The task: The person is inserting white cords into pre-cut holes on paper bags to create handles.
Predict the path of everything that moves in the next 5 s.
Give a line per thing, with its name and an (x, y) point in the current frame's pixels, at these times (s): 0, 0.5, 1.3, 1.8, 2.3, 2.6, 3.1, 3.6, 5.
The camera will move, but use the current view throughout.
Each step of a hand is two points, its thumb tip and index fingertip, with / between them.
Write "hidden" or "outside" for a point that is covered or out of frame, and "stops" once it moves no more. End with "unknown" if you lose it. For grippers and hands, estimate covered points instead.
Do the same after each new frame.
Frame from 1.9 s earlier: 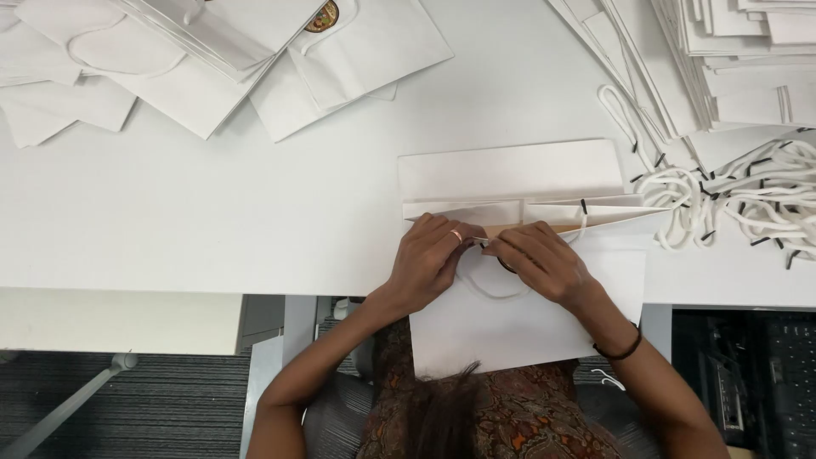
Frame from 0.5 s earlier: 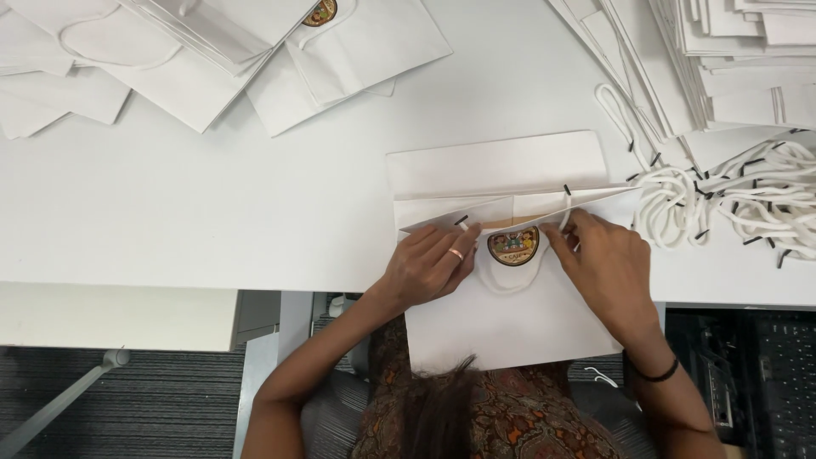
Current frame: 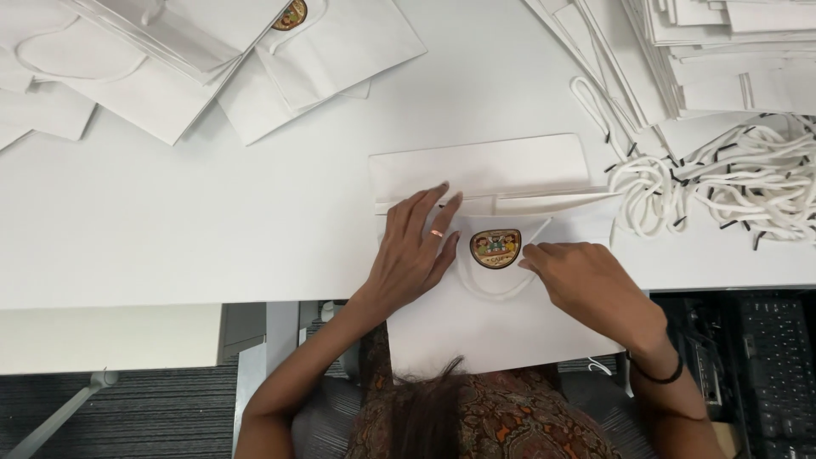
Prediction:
white paper bag with round logo: (495, 255) (499, 252) (500, 255) (507, 260) (511, 263) (513, 263) (512, 264) (514, 265) (473, 259)
white cord with black tips: (500, 296) (507, 291) (505, 294) (510, 301) (507, 333) (510, 340) (510, 341) (512, 343) (472, 311)
white cord with black tips: hidden (638, 212) (639, 206) (597, 204) (555, 254) (556, 254) (559, 260) (564, 278) hidden
left hand: (456, 235)/(456, 195) (465, 249)/(469, 219) (461, 256)/(460, 238) (473, 267)/(479, 256) (479, 293)/(487, 279) (484, 298)/(485, 282) (486, 297)/(487, 278) (491, 295)/(477, 287) (437, 274)/(434, 261)
right hand: (535, 267)/(532, 254) (627, 196)/(613, 177) (676, 161)/(689, 152) (568, 196)/(561, 180) (491, 211)/(485, 201) (489, 219)/(484, 212) (488, 227)/(484, 223) (494, 246)/(479, 234) unknown

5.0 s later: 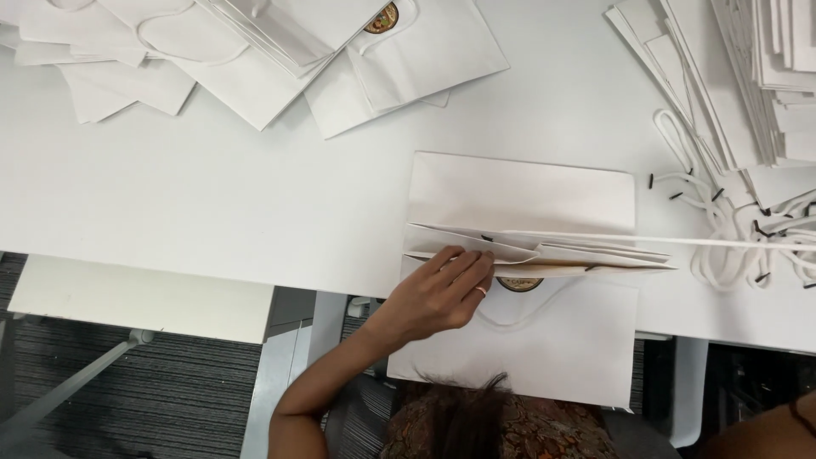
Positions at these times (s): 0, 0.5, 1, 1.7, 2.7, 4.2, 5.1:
white cord with black tips: (513, 326) (520, 344) (523, 339) (518, 336) stops
white cord with black tips: hidden hidden (717, 221) (569, 223) (572, 248) (591, 243) hidden
left hand: (479, 284)/(478, 271) (502, 273)/(544, 249) (512, 282)/(548, 274) (514, 286)/(542, 290) (513, 287)/(541, 286) (515, 285)/(539, 280) (514, 277)/(537, 277)

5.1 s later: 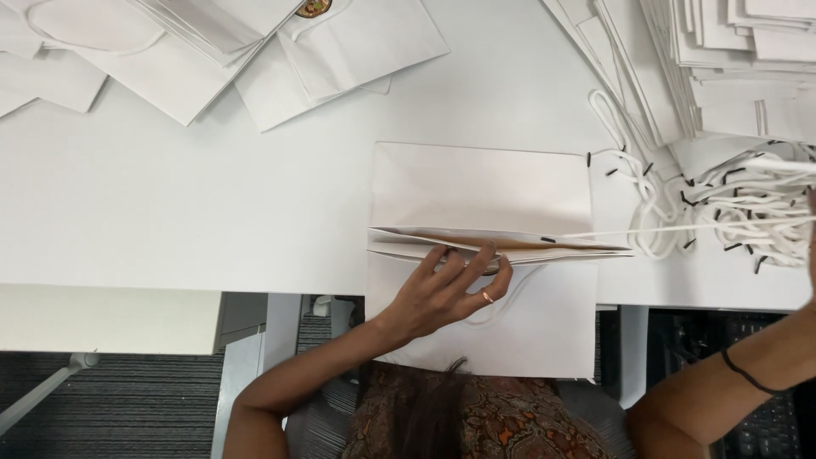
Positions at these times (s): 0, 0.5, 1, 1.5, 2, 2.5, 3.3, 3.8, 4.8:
white paper bag with round logo: (485, 258) (507, 249) stops
white cord with black tips: hidden hidden (619, 234) (588, 255) hidden hidden (499, 233) (496, 242) (470, 252)
left hand: (480, 268)/(502, 266) (502, 289)/(521, 288) (503, 290)/(517, 283) (504, 295)/(518, 285) (496, 277)/(522, 272) (496, 272)/(522, 264) (507, 298)/(524, 289) (507, 302)/(522, 291) (507, 306)/(521, 290)

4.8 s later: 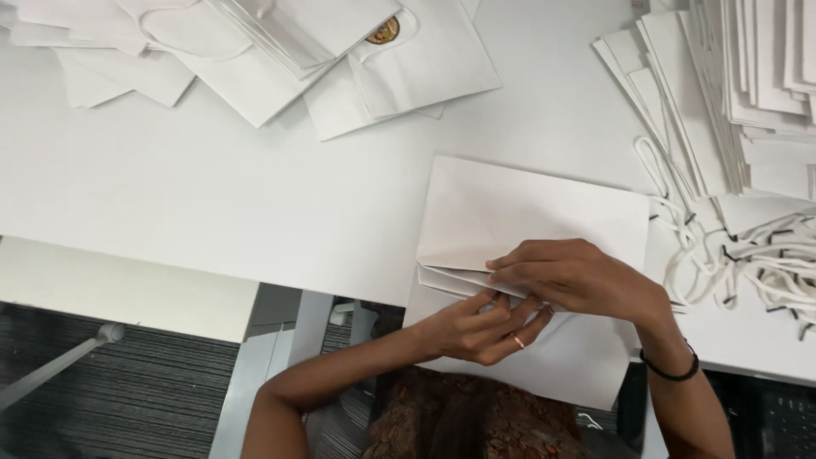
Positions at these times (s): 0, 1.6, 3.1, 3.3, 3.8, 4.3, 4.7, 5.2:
white paper bag with round logo: (529, 278) (535, 277) outside (283, 12) stops
white paper bag with round logo: hidden hidden outside outside outside (815, 90) (569, 283) (535, 265)
white cord with black tips: (497, 272) (599, 301) hidden hidden hidden hidden hidden hidden
left hand: (529, 331)/(544, 316) (524, 321)/(547, 308) (256, 78)/(235, 63) (418, 188)/(438, 187) (515, 286)/(527, 264) (513, 292)/(528, 273) (498, 358)/(504, 335) (501, 210)/(517, 163)
right hand: (519, 292)/(497, 278) (747, 383)/(753, 387) (615, 318)/(617, 245) (607, 324)/(594, 271) (809, 104)/outside (789, 174)/(792, 145) (678, 357)/(624, 339) (648, 212)/(635, 190)

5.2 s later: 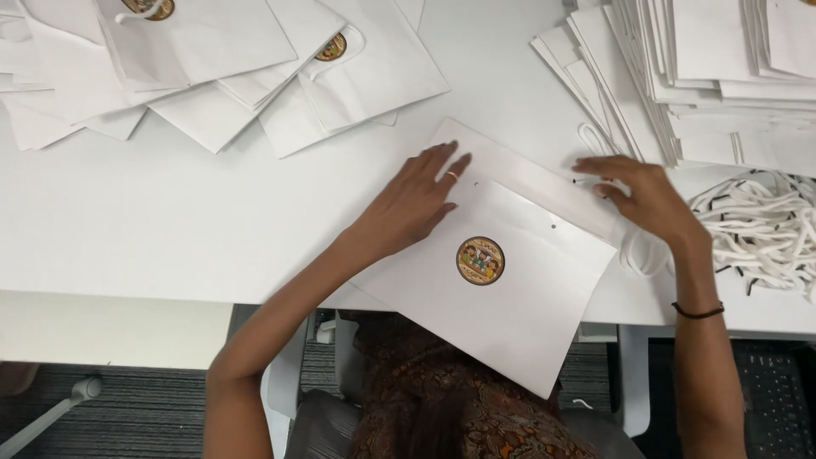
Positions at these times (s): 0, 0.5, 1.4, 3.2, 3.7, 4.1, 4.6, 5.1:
white paper bag with round logo: (482, 255) (473, 278) (477, 276) (460, 279) (470, 275) (470, 276) (461, 272) (463, 268)
white cord with black tips: (631, 242) (630, 244) (459, 338) (510, 288) (536, 294) (547, 296) (486, 293) (489, 296)
left hand: (455, 205)/(463, 158) (467, 241)/(470, 195) (437, 249)/(456, 227) (427, 246)/(423, 246) (452, 251)/(431, 256) (446, 251)/(433, 251) (444, 250)/(432, 250) (444, 258)/(437, 255)
right hand: (598, 190)/(584, 170) (595, 200)/(588, 186) (456, 259)/(457, 250) (543, 310)/(532, 308) unknown

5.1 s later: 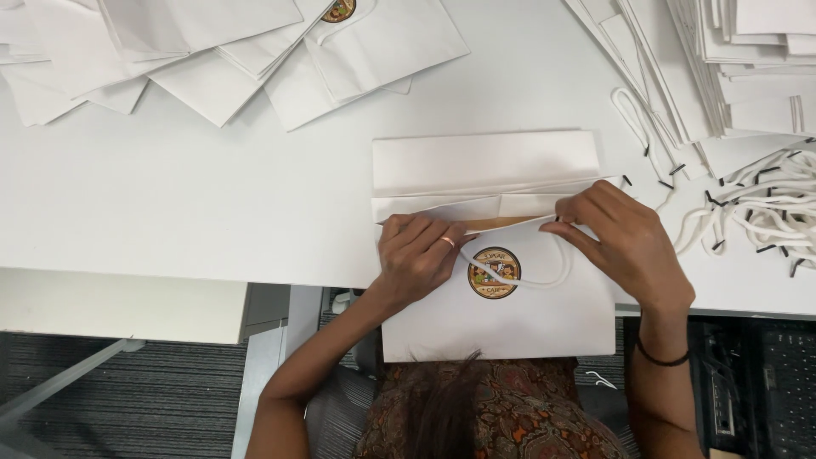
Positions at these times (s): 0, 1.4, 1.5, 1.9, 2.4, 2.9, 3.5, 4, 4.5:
white paper bag with round logo: (495, 249) (497, 249) (497, 250) (500, 247) (497, 251) (501, 248) (514, 258) stops
white cord with black tips: (529, 283) (524, 292) (525, 291) (519, 285) (536, 284) (544, 294) (550, 336) stops
white cord with black tips: (630, 230) (630, 230) (630, 230) (630, 230) (630, 230) (668, 180) (581, 224) (592, 220) (611, 223)
left hand: (465, 233)/(458, 230) (465, 241)/(465, 238) (467, 241)/(463, 237) (463, 238)/(461, 228) (464, 234)/(456, 225) (474, 256)/(477, 248) (501, 298)/(502, 288) (506, 303)/(496, 291) (505, 301)/(494, 288)
right hand: (548, 228)/(566, 213) (584, 213)/(575, 201) (593, 219)/(586, 203) (546, 242)/(556, 244) (653, 195)/(644, 194) (632, 180)/(632, 168) (502, 234)/(489, 231) (506, 243)/(487, 238) (498, 253)/(485, 236)

